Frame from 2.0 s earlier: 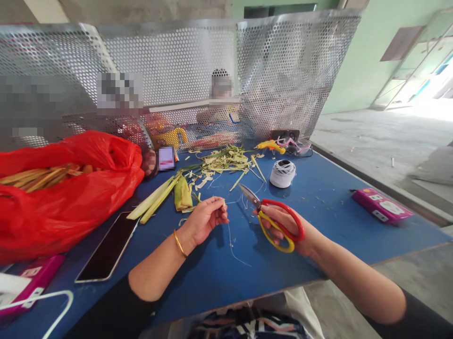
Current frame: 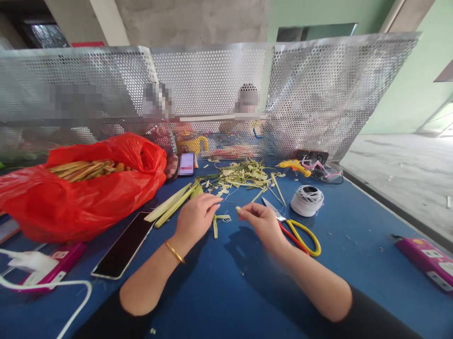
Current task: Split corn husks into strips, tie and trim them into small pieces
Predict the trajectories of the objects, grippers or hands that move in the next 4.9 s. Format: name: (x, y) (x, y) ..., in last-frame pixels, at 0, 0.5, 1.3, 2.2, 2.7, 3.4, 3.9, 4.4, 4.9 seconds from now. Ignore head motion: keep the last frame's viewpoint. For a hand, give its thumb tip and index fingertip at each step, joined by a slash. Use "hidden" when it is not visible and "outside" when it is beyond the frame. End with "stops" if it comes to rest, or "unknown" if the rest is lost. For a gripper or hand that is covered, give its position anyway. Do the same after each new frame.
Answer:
knotted corn husk strips: (215, 218) (219, 210) (235, 215) (231, 213) (234, 215) (235, 218) (229, 213) (235, 217) (238, 214)
left hand: (223, 210)/(225, 206) (218, 206)/(218, 208) (226, 203)/(230, 210) (234, 211)/(234, 209) (239, 216)/(235, 212) (243, 218)/(241, 213) (235, 211)/(235, 209) (239, 217)/(239, 214) (239, 218)/(241, 220)
right hand: (237, 210)/(241, 218) (239, 209)/(243, 218) (241, 207)/(245, 213) (242, 212)/(240, 219) (240, 215)/(240, 220) (240, 218)/(242, 221) (239, 223)/(228, 226) (240, 216)/(240, 220) (243, 216)/(243, 216)

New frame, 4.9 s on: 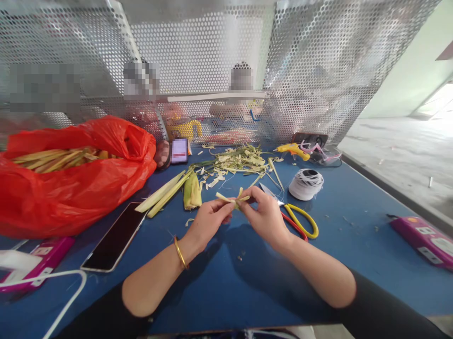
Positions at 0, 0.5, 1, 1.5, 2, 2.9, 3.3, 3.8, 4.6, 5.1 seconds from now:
knotted corn husk strips: (235, 202) (237, 203) (234, 205) (234, 208) (233, 209) (229, 210) (227, 207) (225, 204) (234, 211) (228, 204)
piece of thin white thread: hidden hidden hidden hidden hidden hidden (265, 213) (263, 206) (245, 209) (238, 208)
left hand: (236, 205)/(239, 206) (240, 206)/(238, 206) (237, 207)/(233, 205) (238, 208)/(231, 206) (239, 209)/(236, 208) (235, 209)/(232, 219) (232, 206)/(230, 216) (229, 203)/(230, 209) (240, 209)/(241, 214) (231, 202)/(229, 208)
right hand: (241, 203)/(241, 202) (241, 201)/(244, 190) (239, 203)/(239, 197) (239, 202)/(238, 199) (240, 208)/(236, 211) (238, 210)/(237, 216) (259, 185)/(252, 182) (270, 194)/(263, 196) (245, 211)/(244, 213) (248, 210)/(247, 215)

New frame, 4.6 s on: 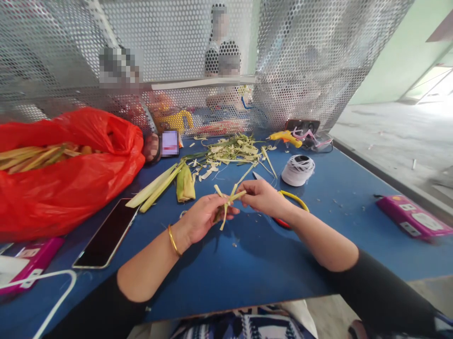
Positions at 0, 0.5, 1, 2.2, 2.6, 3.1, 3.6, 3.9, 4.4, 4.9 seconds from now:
knotted corn husk strips: (227, 200) (221, 193) (237, 217) (230, 204) (219, 190) (220, 196) (230, 205) (227, 195) (221, 195) (232, 211)
piece of thin white thread: (239, 198) (231, 197) (235, 207) (234, 196) (227, 198) (231, 198) (236, 199) stops
left hand: (233, 197)/(234, 202) (224, 191)/(222, 197) (243, 217)/(238, 222) (235, 204)/(233, 206) (223, 190)/(221, 191) (228, 201)/(227, 203) (237, 208)/(233, 206) (231, 196)/(231, 194) (227, 195)/(220, 193) (237, 215)/(234, 209)
right hand: (239, 199)/(238, 202) (241, 198)/(240, 203) (238, 199)/(240, 206) (235, 193)/(239, 200) (232, 200)/(233, 209) (230, 207)/(232, 219) (237, 190)/(242, 192) (234, 191)/(237, 193) (231, 198)/(231, 207) (238, 192)/(239, 195)

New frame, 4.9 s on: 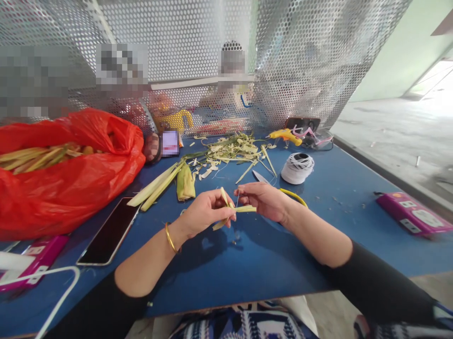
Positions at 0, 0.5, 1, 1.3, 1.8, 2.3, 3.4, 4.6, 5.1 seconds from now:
knotted corn husk strips: (231, 209) (216, 187) (220, 192) (222, 195) (218, 190) (223, 199) (231, 210) (224, 201) (223, 199)
piece of thin white thread: (237, 200) (233, 198) (223, 199) (226, 198) (225, 196) hidden hidden hidden hidden
left hand: (236, 213)/(233, 207) (219, 187)/(219, 186) (224, 190)/(223, 189) (227, 194)/(225, 193) (224, 189)/(222, 189) (232, 204)/(228, 202) (238, 217)/(231, 211) (233, 199)/(230, 200) (232, 196)/(228, 198)
right hand: (237, 191)/(238, 193) (241, 189)/(243, 192) (221, 204)/(224, 203) (224, 201)/(229, 203) (231, 200)/(232, 207) (237, 200)/(236, 206) (234, 198)/(237, 205) (228, 206)/(220, 194) (228, 205)/(224, 190)

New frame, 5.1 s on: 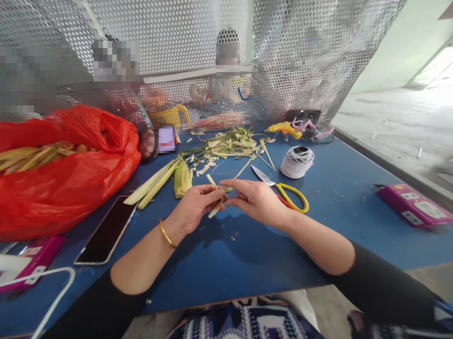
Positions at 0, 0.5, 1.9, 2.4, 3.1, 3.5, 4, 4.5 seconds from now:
knotted corn husk strips: (220, 195) (226, 195) (223, 211) (224, 212) (224, 210) (226, 211) (225, 207) (227, 212)
left hand: (229, 192)/(226, 194) (225, 202)/(226, 197) (228, 196)/(223, 207) (226, 207)/(226, 203) (231, 201)/(227, 200) (237, 205)/(228, 204) (231, 201)/(225, 198) (235, 205)/(229, 201)
right hand: (226, 201)/(221, 186) (234, 192)/(233, 197) (232, 203)/(231, 211) (229, 200)/(232, 204) (233, 192)/(234, 196) (226, 194)/(227, 197) stops

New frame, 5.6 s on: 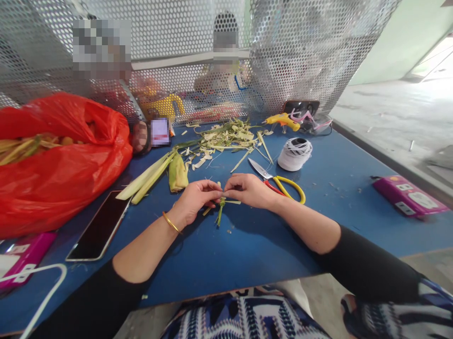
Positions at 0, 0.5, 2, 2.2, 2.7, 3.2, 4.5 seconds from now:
knotted corn husk strips: (222, 202) (222, 203) (222, 198) (219, 195) (214, 193) (216, 198) (217, 206)
left hand: (228, 194)/(220, 192) (223, 197)/(222, 195) (218, 186)/(222, 185) (217, 183)/(220, 183) (209, 183)/(212, 180) (214, 180)/(210, 188) (224, 185)/(214, 197)
right hand: (225, 192)/(224, 193) (230, 191)/(214, 182) (224, 190)/(223, 192) (225, 188)/(226, 191) (225, 192)/(229, 195) (221, 188)/(225, 190) (228, 199)/(228, 202)

